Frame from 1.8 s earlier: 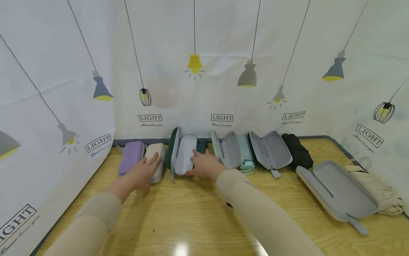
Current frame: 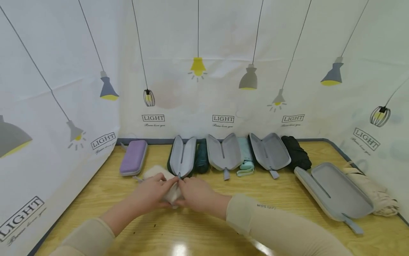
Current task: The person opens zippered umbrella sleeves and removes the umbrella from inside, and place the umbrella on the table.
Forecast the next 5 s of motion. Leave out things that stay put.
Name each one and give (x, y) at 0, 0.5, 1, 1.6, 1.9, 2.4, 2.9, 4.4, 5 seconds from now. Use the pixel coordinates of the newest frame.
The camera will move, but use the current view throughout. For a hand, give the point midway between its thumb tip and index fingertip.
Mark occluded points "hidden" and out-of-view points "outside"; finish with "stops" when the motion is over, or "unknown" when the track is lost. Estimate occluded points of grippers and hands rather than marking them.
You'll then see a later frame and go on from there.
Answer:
cream zippered case with grey lining: (164, 185) (173, 193) (194, 200) (225, 203) (234, 205) (233, 200) (225, 201) (232, 191) (231, 192)
left hand: (177, 189) (174, 182) (187, 190) (213, 189) (230, 182) (228, 182) (217, 184) (227, 172) (228, 173)
right hand: (178, 189) (184, 194) (210, 200) (240, 205) (245, 207) (238, 214) (242, 189) (249, 183) (248, 188)

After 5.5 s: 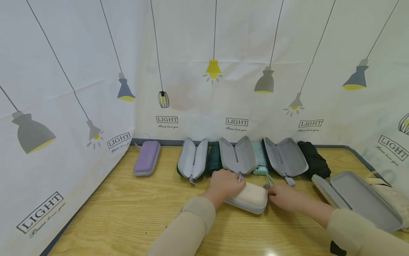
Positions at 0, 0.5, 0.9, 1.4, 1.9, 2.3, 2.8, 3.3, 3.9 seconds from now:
cream zippered case with grey lining: (245, 196) (245, 194) (244, 192) (244, 193) (242, 196) (240, 200) (244, 205) (255, 208) (258, 208)
left hand: (240, 176) (238, 175) (236, 175) (238, 177) (239, 188) (234, 205) (240, 200) (250, 208) (253, 208)
right hand: (266, 196) (267, 209) (254, 207) (244, 208) (251, 211) (254, 206) (260, 206) (271, 218) (271, 243)

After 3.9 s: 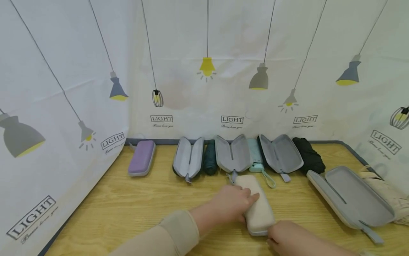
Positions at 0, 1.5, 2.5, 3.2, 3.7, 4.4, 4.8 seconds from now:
cream zippered case with grey lining: (254, 206) (243, 203) (232, 199) (233, 201) (238, 202) (246, 202) (245, 200)
left hand: (249, 205) (224, 195) (224, 206) (232, 210) (240, 212) (241, 205) (231, 196)
right hand: (268, 240) (273, 209) (258, 196) (247, 210) (249, 221) (251, 201) (237, 202)

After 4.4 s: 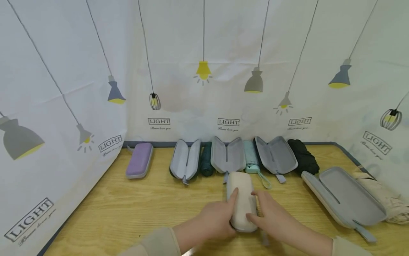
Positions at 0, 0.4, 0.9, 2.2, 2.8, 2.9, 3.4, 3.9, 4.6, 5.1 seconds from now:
cream zippered case with grey lining: (242, 202) (241, 201) (242, 197) (254, 196) (255, 196) (255, 196) (254, 197) (240, 202) stops
cream and black folded umbrella: hidden hidden hidden (241, 196) (242, 197) (242, 196) (245, 196) (252, 194) (277, 197) (271, 198)
left hand: (237, 205) (227, 196) (228, 192) (229, 194) (229, 195) (230, 196) (231, 195) (221, 192) (217, 190) (218, 188)
right hand: (246, 201) (232, 203) (232, 217) (237, 195) (239, 190) (241, 189) (245, 187) (253, 184) (277, 188) (259, 195)

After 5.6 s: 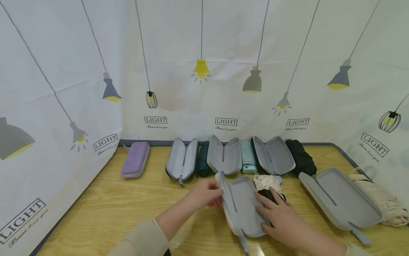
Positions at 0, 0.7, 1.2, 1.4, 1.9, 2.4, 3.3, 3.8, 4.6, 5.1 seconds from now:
cream zippered case with grey lining: (243, 206) (266, 206) (273, 199) (273, 198) (269, 198) stops
cream and black folded umbrella: (272, 200) (299, 200) (306, 196) (306, 195) (306, 194) (308, 197) stops
purple zippered case: (135, 159) (135, 159) (135, 159) (135, 159) (135, 159) (135, 159) (137, 158) (137, 161) (138, 177) (137, 189)
left hand: (222, 190) (240, 192) (244, 185) (245, 185) (238, 183) (205, 180) (143, 158) (142, 167) (134, 178) (133, 186)
right hand: (256, 213) (281, 213) (286, 209) (286, 209) (280, 208) (267, 205) (246, 196) (240, 202) (199, 209) (180, 202)

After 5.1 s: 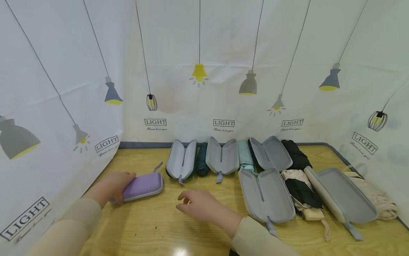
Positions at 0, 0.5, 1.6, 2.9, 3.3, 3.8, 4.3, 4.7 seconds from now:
purple zippered case: (137, 188) (144, 199) (181, 201) (187, 198) stops
left hand: (133, 186) (139, 196) (183, 199) (189, 196) stops
right hand: (179, 200) (167, 193) (199, 193) (203, 191) (205, 194) (208, 190) (213, 189) (215, 192)

